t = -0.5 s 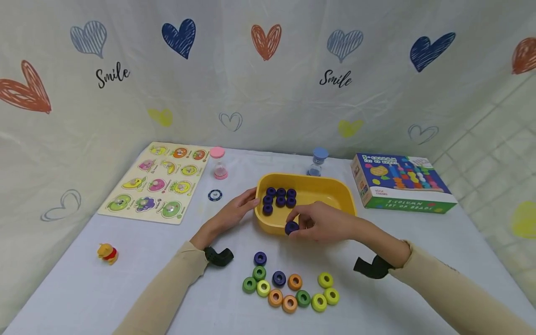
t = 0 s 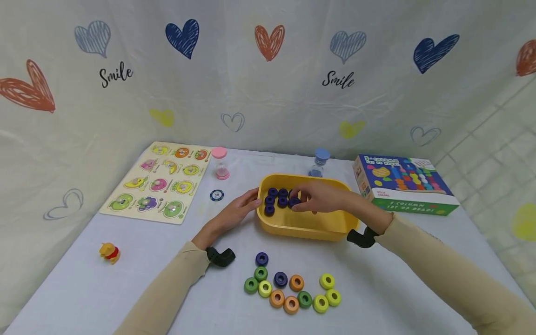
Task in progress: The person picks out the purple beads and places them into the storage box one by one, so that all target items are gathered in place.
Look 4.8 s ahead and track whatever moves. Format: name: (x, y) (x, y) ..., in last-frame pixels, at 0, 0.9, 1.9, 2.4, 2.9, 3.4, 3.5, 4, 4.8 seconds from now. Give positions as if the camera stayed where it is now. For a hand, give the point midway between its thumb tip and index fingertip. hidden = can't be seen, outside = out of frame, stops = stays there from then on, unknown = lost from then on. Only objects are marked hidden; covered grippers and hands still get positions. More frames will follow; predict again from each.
purple ring bead: (294, 203) (284, 210) stops
purple ring bead: (281, 279) (281, 279) (281, 279) (281, 279) (281, 279) (280, 270) (282, 263) (296, 259) (297, 249)
right hand: (299, 205) (292, 214) (291, 211) (291, 222) (287, 276) (284, 274) (286, 266) (301, 262) (302, 253)

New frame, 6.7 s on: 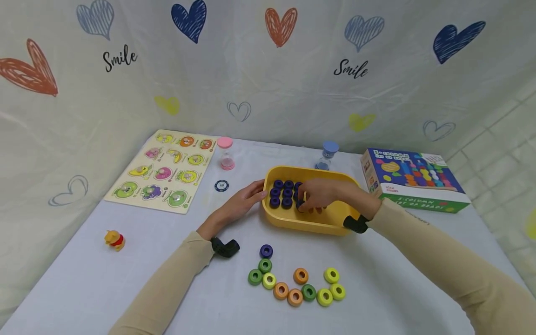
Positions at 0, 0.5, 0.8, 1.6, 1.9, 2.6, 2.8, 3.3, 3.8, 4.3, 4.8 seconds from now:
purple ring bead: (266, 251) (266, 251) (266, 251) (266, 251) (266, 251) (268, 251) (273, 253) (287, 256) (290, 250) (314, 195) (314, 185)
right hand: (307, 207) (306, 208) (307, 207) (304, 207) (289, 220) (274, 257) (280, 258) (293, 260) (297, 254) (321, 197) (320, 188)

